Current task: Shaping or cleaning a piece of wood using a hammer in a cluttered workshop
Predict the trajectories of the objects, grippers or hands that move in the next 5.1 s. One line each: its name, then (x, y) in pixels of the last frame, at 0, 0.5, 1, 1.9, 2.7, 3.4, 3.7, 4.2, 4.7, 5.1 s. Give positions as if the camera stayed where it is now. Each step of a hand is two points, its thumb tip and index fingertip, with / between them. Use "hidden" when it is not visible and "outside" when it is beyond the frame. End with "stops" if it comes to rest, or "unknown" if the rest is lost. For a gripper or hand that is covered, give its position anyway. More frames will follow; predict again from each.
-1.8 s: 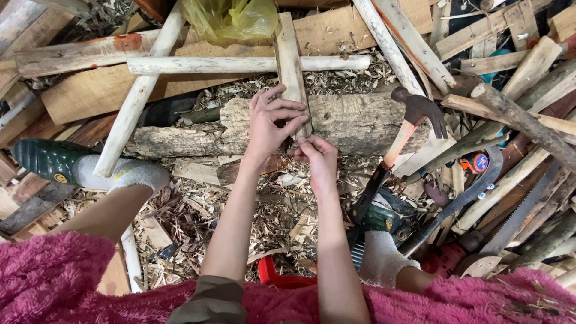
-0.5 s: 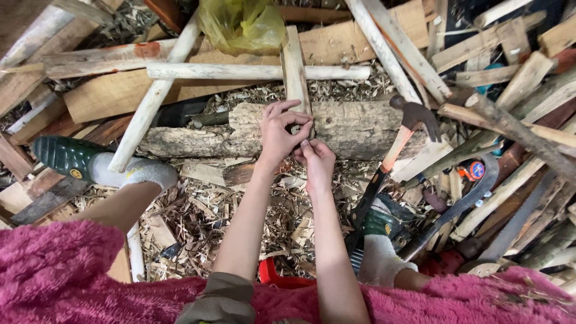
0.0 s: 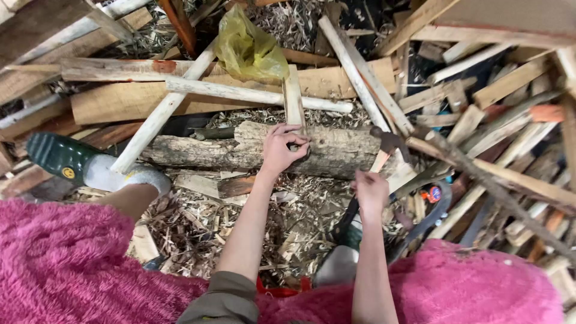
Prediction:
claw hammer with orange and black handle: (375, 167) (367, 184) (358, 184) (299, 203) (296, 199) (283, 210) (279, 212) (278, 203) (285, 207) (292, 209)
right hand: (356, 173)/(357, 175) (354, 181)/(355, 183) (363, 181)/(362, 175) (330, 183)/(334, 143) (328, 181)/(335, 138) (314, 183)/(323, 144) (312, 184)/(318, 146) (314, 180)/(319, 142) stops

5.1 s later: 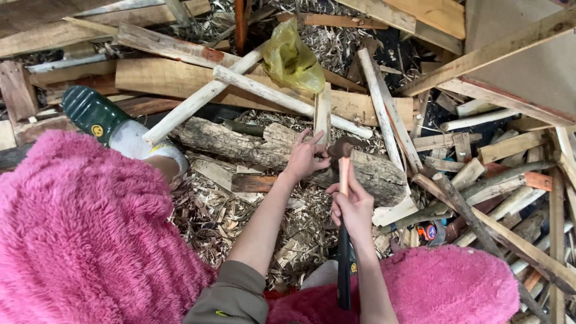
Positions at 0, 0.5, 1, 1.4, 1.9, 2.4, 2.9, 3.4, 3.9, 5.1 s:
claw hammer with orange and black handle: (344, 209) (341, 206) (344, 204) (368, 198) (360, 204) (360, 214) (362, 213) (356, 207) (371, 204) (342, 203)
short pale wooden slat: (322, 117) (321, 116) (321, 115) (323, 118) (327, 126) (328, 138) (329, 137) (324, 128) (323, 123) (328, 121)
right hand: (334, 194)/(348, 161) (333, 194)/(346, 162) (336, 192)/(349, 160) (366, 185)/(392, 160) (358, 191)/(376, 170) (358, 202)/(372, 181) (354, 203)/(366, 182) (351, 195)/(364, 174) (375, 179)/(389, 170) (337, 183)/(346, 171)

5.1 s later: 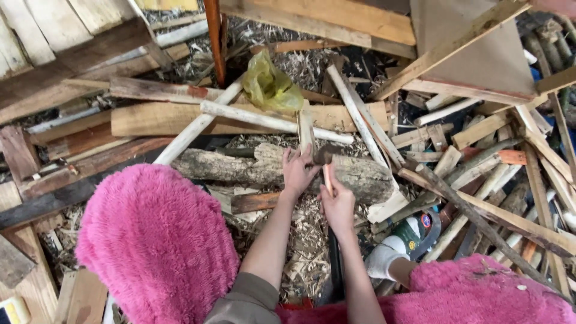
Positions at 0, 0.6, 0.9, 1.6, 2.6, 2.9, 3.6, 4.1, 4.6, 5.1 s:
claw hammer with orange and black handle: (331, 202) (331, 208) (332, 206) (336, 206) (341, 206) (338, 198) (338, 178) (333, 177) (334, 182) (334, 174)
left hand: (321, 168)/(316, 168) (321, 171)/(315, 169) (322, 170)/(316, 168) (322, 170)/(311, 149) (302, 142)/(298, 138) (307, 142)/(297, 148) (309, 140)/(296, 146) stops
right hand: (323, 186)/(329, 173) (322, 187)/(326, 176) (324, 187)/(329, 175) (327, 185)/(332, 172) (334, 190)/(344, 172) (331, 188)/(339, 168) (329, 175)/(334, 158) (323, 173)/(326, 163) (327, 177)/(330, 160) (330, 175)/(337, 156)

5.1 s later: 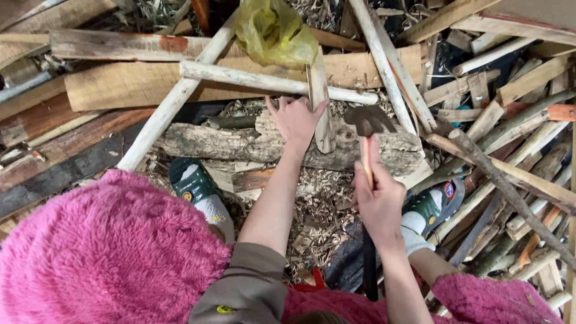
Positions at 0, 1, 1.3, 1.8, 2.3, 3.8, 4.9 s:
claw hammer with orange and black handle: (370, 189) (384, 184) (365, 179) (361, 168) (361, 162) stops
short pale wooden slat: (320, 101) (318, 99) (311, 99) (293, 77) (273, 58) (272, 63) (270, 58)
left hand: (329, 102)/(311, 109) (327, 99)/(307, 107) (316, 96)/(302, 106) (291, 76)/(284, 93) (275, 67)/(278, 85) (273, 68)/(274, 89) (272, 63)/(272, 83)
right hand: (357, 167)/(369, 141) (379, 153)/(394, 128) (363, 163)/(386, 151) (354, 157)/(367, 158) (326, 110)/(323, 109) (315, 111)/(320, 117) (309, 98)/(307, 104)

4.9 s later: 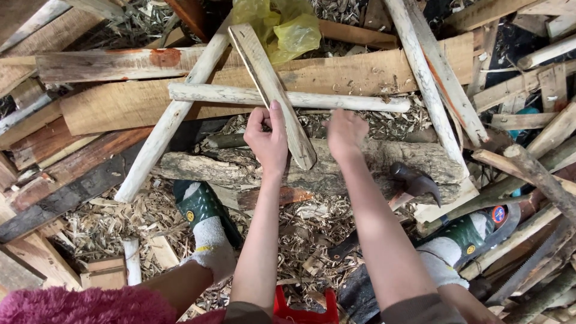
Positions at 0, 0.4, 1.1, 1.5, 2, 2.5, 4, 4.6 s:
short pale wooden slat: (273, 96) (270, 94) (270, 96) (274, 86) (334, 84) (316, 98) (319, 105) (347, 95)
left hand: (275, 103)/(278, 123) (272, 101)/(276, 120) (271, 101)/(275, 120) (276, 103)/(283, 119) (268, 54)/(274, 56) (288, 35)/(282, 10) (271, 45)/(270, 46) (285, 42)/(287, 35)
right hand: (331, 122)/(329, 127) (321, 125)/(332, 121) (365, 118)/(374, 117) (311, 150)/(316, 140) (346, 142)/(346, 138) (344, 153)/(339, 149) (346, 150)/(343, 143) (367, 145)/(364, 142)

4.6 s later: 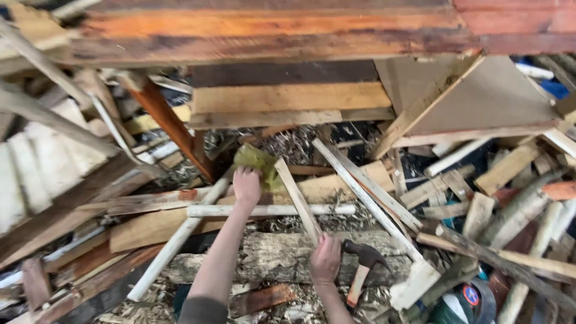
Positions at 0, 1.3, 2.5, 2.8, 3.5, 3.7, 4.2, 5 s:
short pale wooden slat: (300, 203) (297, 197) (287, 205) (295, 201) (300, 215) (299, 213) stops
small metal nail: hidden hidden hidden hidden hidden (273, 232) (305, 237) (308, 236)
left hand: (255, 179)/(256, 175) (257, 166)/(254, 163) (258, 222)/(263, 216) (251, 227)/(258, 226) (265, 232)/(270, 232) (271, 232)/(273, 232) (304, 237)/(300, 235) (306, 237)/(304, 237)
right hand: (323, 237)/(322, 235) (317, 233)/(318, 230) (307, 229)/(307, 232) (310, 237)/(310, 235) (307, 251)/(319, 243) (311, 248)/(316, 242) (340, 245)/(336, 236) (392, 254)/(391, 246)

